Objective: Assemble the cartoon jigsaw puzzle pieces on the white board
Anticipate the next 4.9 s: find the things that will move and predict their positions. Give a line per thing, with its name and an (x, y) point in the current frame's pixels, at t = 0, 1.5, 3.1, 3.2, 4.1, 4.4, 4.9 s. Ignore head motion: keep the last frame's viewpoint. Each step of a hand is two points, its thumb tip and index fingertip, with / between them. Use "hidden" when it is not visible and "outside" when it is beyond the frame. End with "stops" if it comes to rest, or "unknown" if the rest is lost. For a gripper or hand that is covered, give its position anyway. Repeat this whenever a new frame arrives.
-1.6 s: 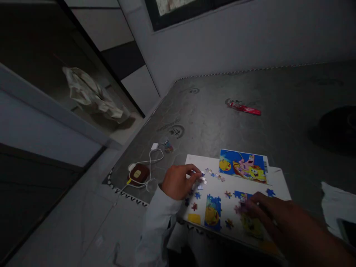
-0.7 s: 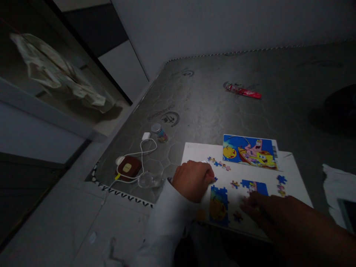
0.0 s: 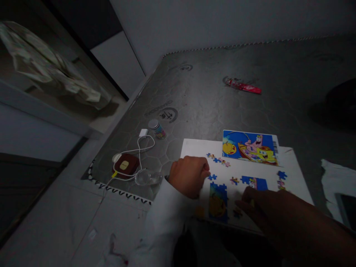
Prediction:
pink and purple jigsaw piece: hidden (251, 191) hidden hidden (250, 188) (251, 186) (257, 189)
pale pink jigsaw piece: hidden (203, 168) (219, 166) (232, 169) (246, 185) (248, 184) (252, 188)
left hand: (207, 173)/(206, 172) (206, 170)/(205, 164) (221, 167)/(224, 165) (228, 170)/(230, 170) (241, 182)/(245, 172) (242, 179)/(248, 172) (250, 187)/(254, 184)
right hand: (241, 198)/(245, 213) (259, 193)/(256, 198) unknown

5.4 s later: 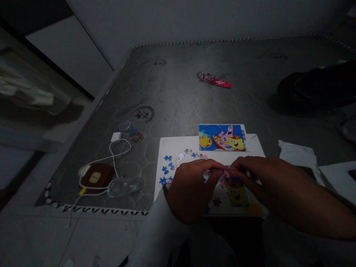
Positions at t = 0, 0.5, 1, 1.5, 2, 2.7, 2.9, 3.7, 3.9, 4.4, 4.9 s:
pink and purple jigsaw piece: (228, 174) (224, 178) (223, 180) stops
pale pink jigsaw piece: (225, 173) (200, 174) (188, 164) stops
left hand: (220, 173)/(226, 171) (198, 173)/(198, 175) (186, 164)/(187, 162) (169, 162)/(169, 160) (167, 168)/(167, 163) (165, 173)/(164, 166) (165, 173)/(165, 167) (161, 168)/(166, 166) (160, 168)/(165, 166) (160, 168)/(161, 164) (163, 172)/(164, 166)
right hand: (234, 173)/(234, 180) (225, 173)/(230, 186) (225, 178)/(225, 183) (223, 176)/(222, 183) (223, 176)/(223, 184) (222, 177)/(223, 186) (223, 177)/(223, 184) (225, 179)/(221, 179) stops

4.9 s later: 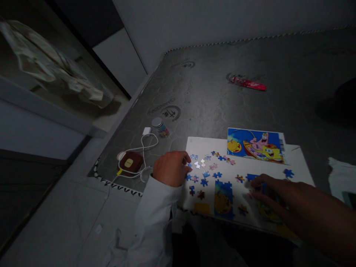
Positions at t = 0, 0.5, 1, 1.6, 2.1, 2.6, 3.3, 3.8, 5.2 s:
left hand: (188, 169)/(189, 163) (188, 169)/(190, 164) (189, 170)/(189, 166) (190, 167)/(191, 164) (196, 165)/(198, 163) (196, 161)/(197, 162) (194, 162)/(196, 161) (192, 165)/(195, 161) (200, 195)/(204, 187)

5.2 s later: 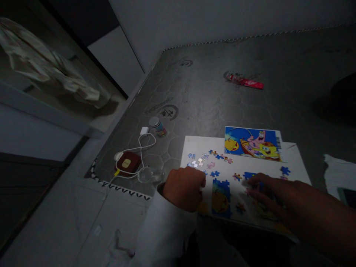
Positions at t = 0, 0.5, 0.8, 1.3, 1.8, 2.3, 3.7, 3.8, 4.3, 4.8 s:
left hand: (198, 194)/(202, 186) (198, 192)/(208, 196) (200, 171)/(203, 169) (207, 165)/(207, 165) (207, 164)/(207, 162) (203, 161)/(201, 155) (202, 160)/(203, 157) (204, 160)/(203, 158) (204, 158)/(204, 160) (203, 156)/(202, 159)

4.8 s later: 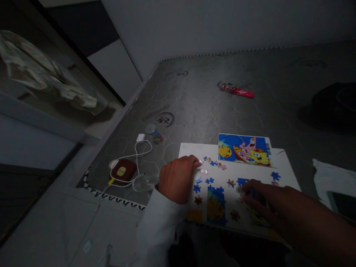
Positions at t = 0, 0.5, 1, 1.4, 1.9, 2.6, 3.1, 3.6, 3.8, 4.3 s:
yellow and pink jigsaw piece: (199, 163) (200, 164) (200, 164) (201, 165) (201, 165) (201, 165) (207, 169) (227, 176) (232, 181) hidden
left hand: (198, 163)/(197, 166) (198, 165)/(198, 167) (199, 166)/(198, 167) (200, 167)/(198, 168) (200, 168)/(198, 168) (201, 170)/(199, 168) (208, 172)/(204, 169) (226, 174)/(228, 175) (229, 177)/(232, 179) (240, 180)/(240, 177)
right hand: (246, 195)/(238, 193) (246, 194)/(239, 195) (246, 193)/(239, 192) (247, 194)/(241, 192) (248, 192)/(241, 192) (247, 196)/(241, 191) (247, 197)/(243, 185) (247, 192)/(239, 190) (242, 192)/(234, 187) (244, 202)/(238, 195)

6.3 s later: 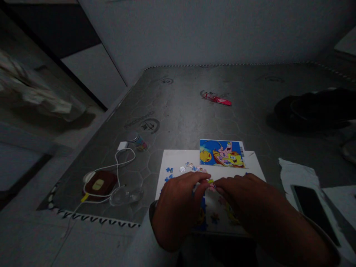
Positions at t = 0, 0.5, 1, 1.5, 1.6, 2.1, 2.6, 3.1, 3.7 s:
pink and purple jigsaw piece: (215, 187) (216, 190) (217, 191) (218, 191) (218, 190) (217, 195) (218, 197) stops
yellow and pink jigsaw piece: (210, 182) (212, 184) (215, 186) (215, 186) (215, 185) (216, 188) (216, 190) stops
left hand: (205, 183)/(211, 178) (208, 185)/(213, 181) (212, 187)/(216, 186) (205, 190)/(213, 181) (204, 190)/(213, 180) (206, 191)/(215, 183) (209, 196)/(215, 187) (207, 196)/(215, 190) (206, 193)/(212, 194)
right hand: (230, 200)/(217, 196) (222, 195)/(222, 201) unknown

